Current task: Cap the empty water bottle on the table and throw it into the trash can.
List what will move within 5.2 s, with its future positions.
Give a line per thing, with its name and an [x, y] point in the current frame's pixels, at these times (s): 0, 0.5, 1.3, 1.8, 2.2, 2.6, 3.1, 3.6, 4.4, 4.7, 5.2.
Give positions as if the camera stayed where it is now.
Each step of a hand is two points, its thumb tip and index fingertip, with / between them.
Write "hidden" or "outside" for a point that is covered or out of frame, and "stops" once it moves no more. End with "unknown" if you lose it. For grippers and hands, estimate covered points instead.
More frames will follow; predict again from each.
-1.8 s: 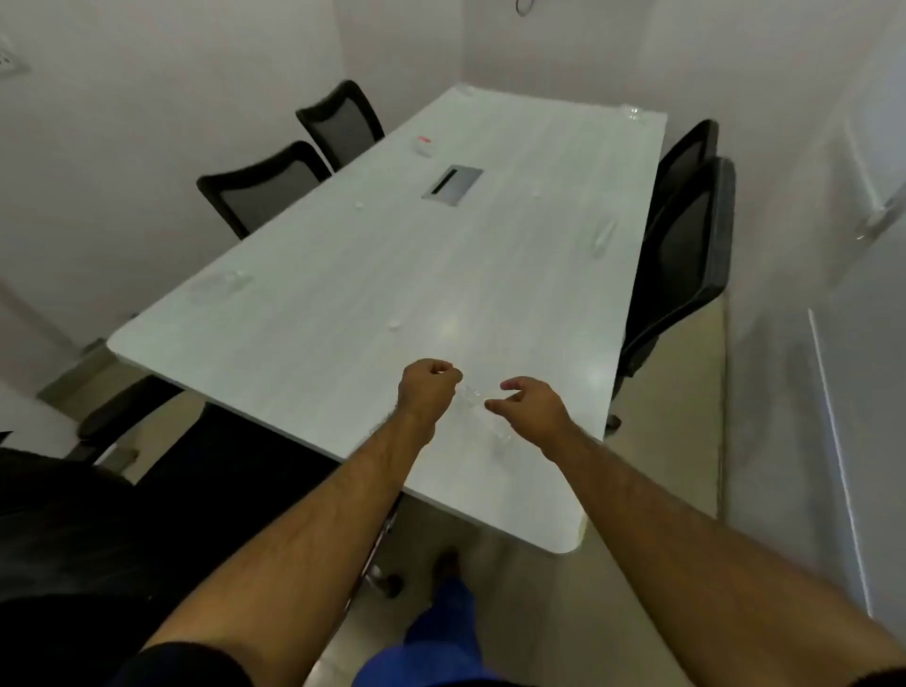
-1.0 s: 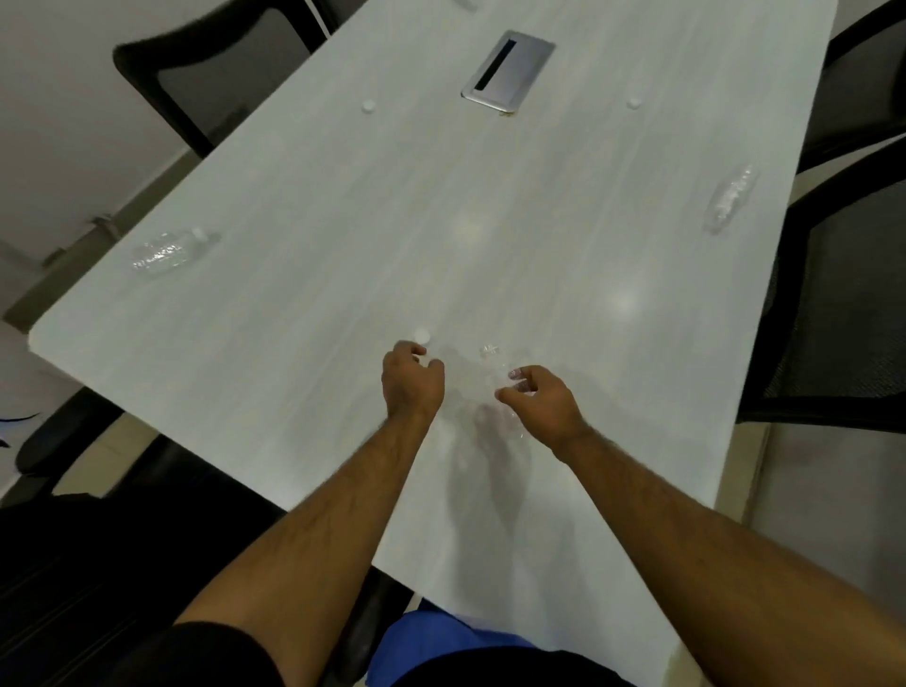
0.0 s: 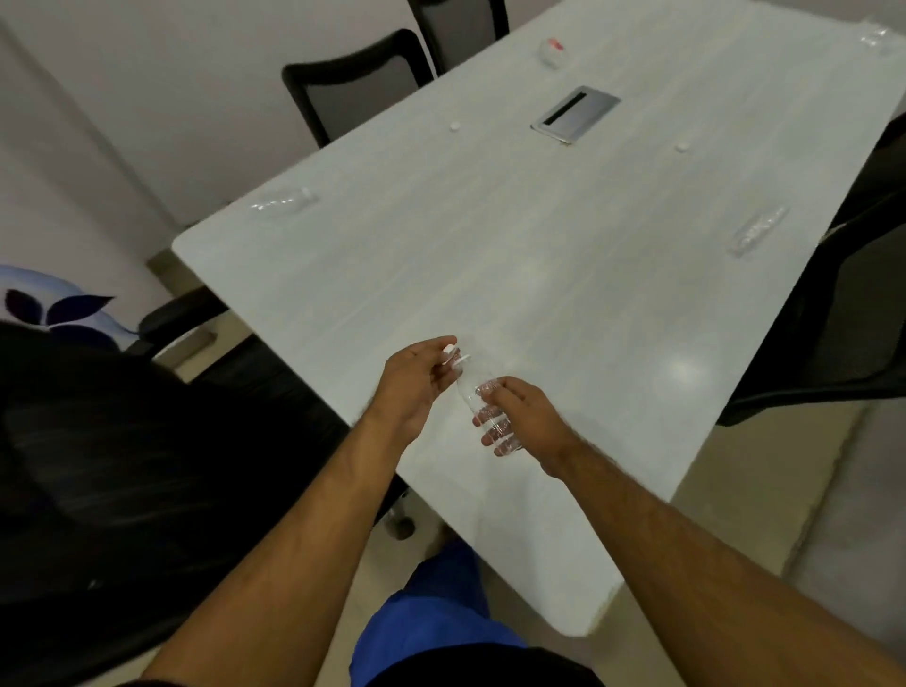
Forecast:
clear plastic bottle with red label: [484, 404] outside outside outside outside outside [52, 176] [206, 194] outside outside outside
white bottle cap: [450, 350] [261, 630] outside outside outside outside [90, 149] [235, 185] outside outside outside
clear plastic bottle with red label: [282, 203] [282, 203] [282, 203] [282, 203] [282, 203] [282, 203] [282, 203] [293, 189] [27, 256] outside outside
left hand: [444, 358]/[457, 345] [237, 669]/[241, 641] outside outside outside outside [74, 136]/[80, 141] [266, 191]/[285, 181] [0, 240]/outside outside outside
right hand: [487, 391]/[479, 400] outside outside outside outside outside [57, 145]/[71, 166] [207, 180]/[210, 189] outside outside outside

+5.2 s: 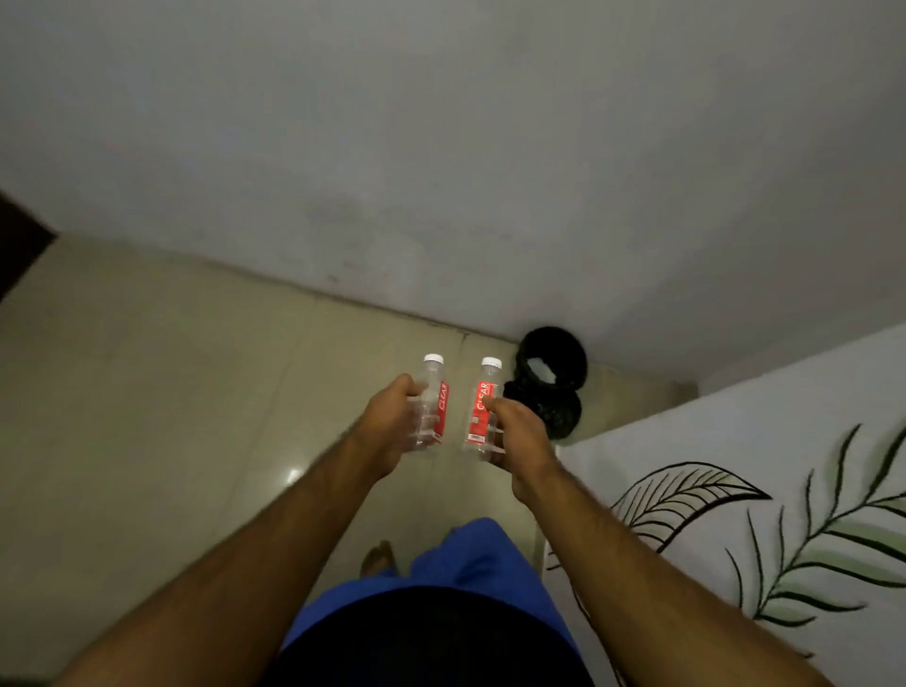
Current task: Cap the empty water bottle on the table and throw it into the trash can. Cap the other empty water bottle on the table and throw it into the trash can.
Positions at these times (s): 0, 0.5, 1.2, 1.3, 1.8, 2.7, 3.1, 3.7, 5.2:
clear plastic bottle with red label: [483, 411] [589, 323] [564, 346] [557, 357] [553, 360] hidden hidden hidden hidden
white bottle cap: [491, 363] [613, 302] [585, 344] [579, 355] [565, 360] hidden hidden hidden hidden
clear plastic bottle with red label: [430, 405] [573, 305] [559, 333] [552, 345] [552, 354] hidden hidden hidden hidden
left hand: [420, 392]/[438, 398] [592, 288]/[585, 299] [561, 328]/[563, 330] [557, 342]/[558, 345] [553, 348]/[552, 347] [642, 541]/[651, 550] outside unknown
right hand: [485, 403]/[476, 408] [600, 316]/[595, 324] [566, 344]/[564, 348] [563, 357]/[560, 358] [559, 360]/[555, 364] [621, 596]/[625, 595] outside unknown

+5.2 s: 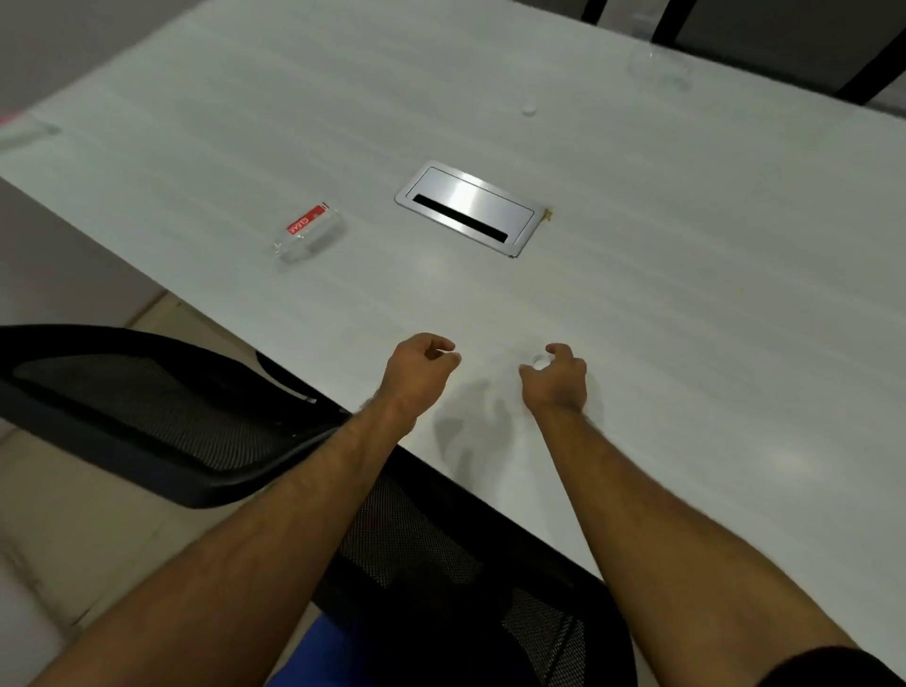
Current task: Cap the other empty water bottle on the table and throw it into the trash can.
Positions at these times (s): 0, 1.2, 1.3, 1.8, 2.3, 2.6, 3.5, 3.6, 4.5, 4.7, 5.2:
clear plastic bottle with red label: [306, 232] [296, 232] [298, 232] [285, 267] [152, 311] outside outside outside outside outside outside
white bottle cap: [541, 363] [306, 263] [307, 265] [295, 257] [132, 272] outside outside outside outside outside outside
left hand: [455, 356]/[452, 350] [285, 238]/[291, 217] [285, 247]/[305, 227] [279, 281]/[286, 256] [146, 306]/[178, 284] outside/[7, 340] outside outside outside outside outside
right hand: [526, 368]/[546, 356] [340, 274]/[336, 278] [341, 276]/[336, 277] [327, 264]/[332, 264] [201, 274]/[193, 269] [28, 301]/[37, 296] outside outside outside outside outside/[27, 131]

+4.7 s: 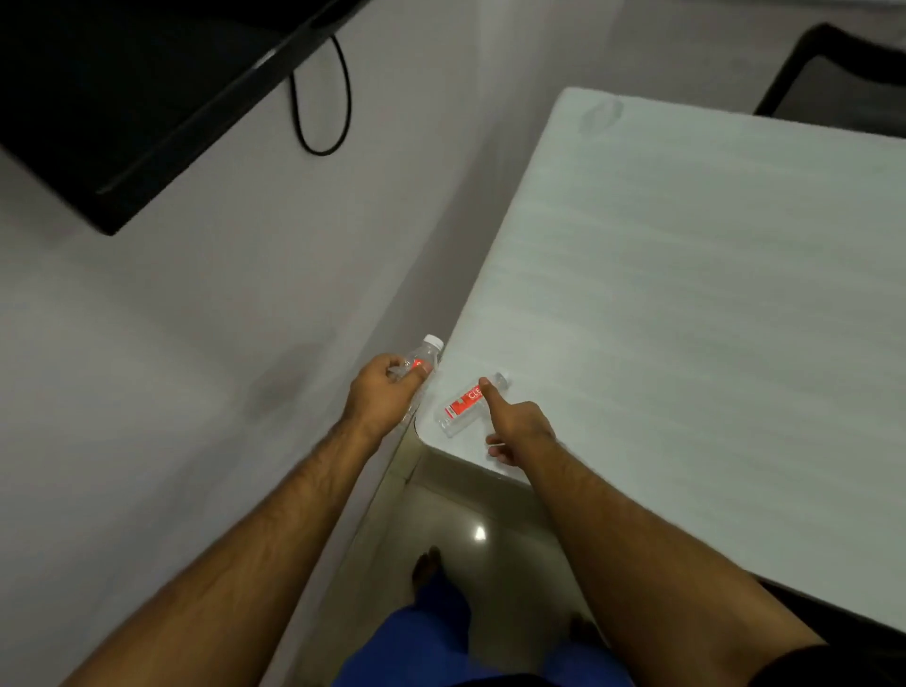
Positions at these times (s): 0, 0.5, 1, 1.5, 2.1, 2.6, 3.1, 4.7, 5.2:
clear plastic bottle with red label: [415, 371] [447, 365] [818, 542] outside hidden hidden hidden hidden outside
white bottle cap: [433, 341] [470, 334] [893, 495] hidden hidden hidden hidden hidden outside
clear plastic bottle with red label: [471, 402] [491, 400] outside hidden hidden hidden hidden hidden outside
left hand: [425, 361]/[410, 364] [459, 349]/[447, 350] [871, 552]/[848, 531] unknown
right hand: [487, 374]/[491, 422] [481, 378]/[509, 395] outside unknown

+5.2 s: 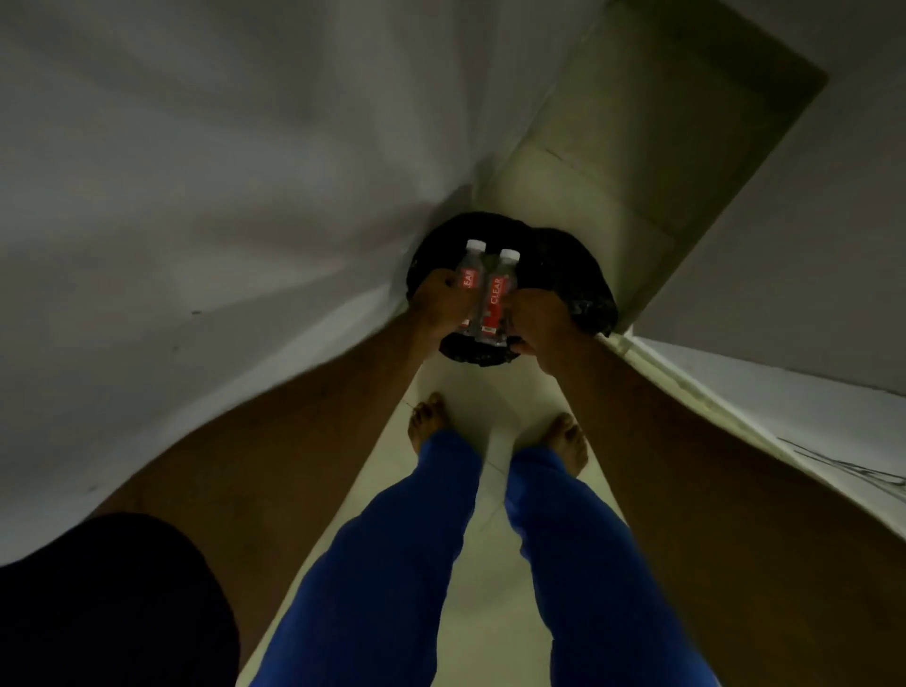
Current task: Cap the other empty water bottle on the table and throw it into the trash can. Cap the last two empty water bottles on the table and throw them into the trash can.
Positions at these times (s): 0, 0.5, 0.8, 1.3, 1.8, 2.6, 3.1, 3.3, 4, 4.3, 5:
left hand: [492, 287]/[482, 291] [507, 354]/[511, 340] unknown
right hand: [510, 306]/[508, 307] [596, 350]/[570, 358] unknown

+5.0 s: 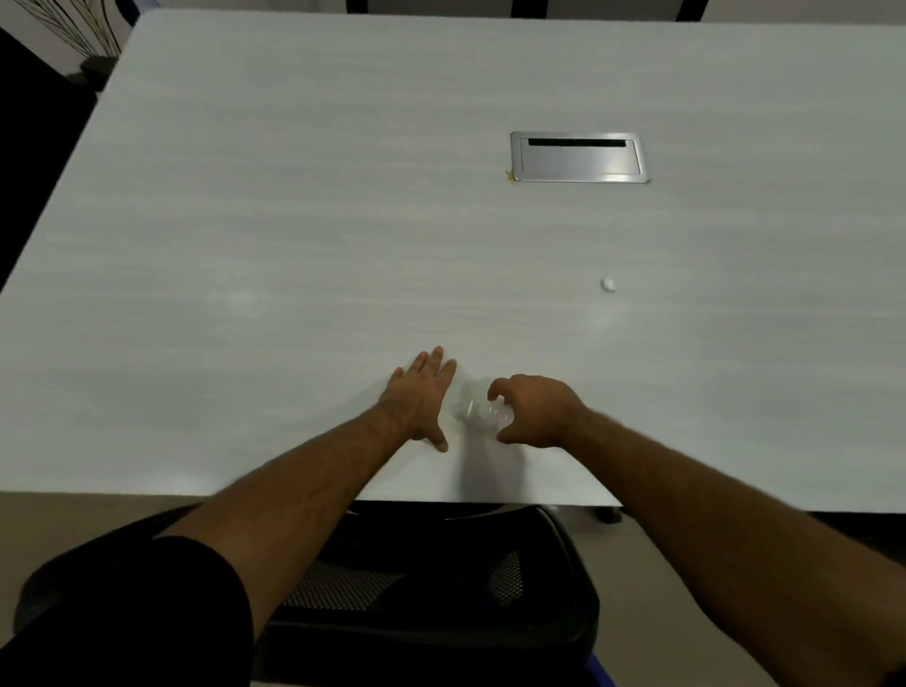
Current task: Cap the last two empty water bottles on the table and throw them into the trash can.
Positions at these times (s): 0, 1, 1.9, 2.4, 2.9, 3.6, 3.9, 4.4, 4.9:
clear plastic bottle with red label: [490, 415] [710, 355] outside outside outside outside outside outside outside
white bottle cap: [609, 285] hidden outside outside outside outside outside outside outside
left hand: [445, 448]/[446, 358] [651, 311]/[644, 300] outside outside outside outside outside outside outside
right hand: [498, 432]/[495, 393] [712, 337]/[720, 333] outside outside outside outside outside outside outside

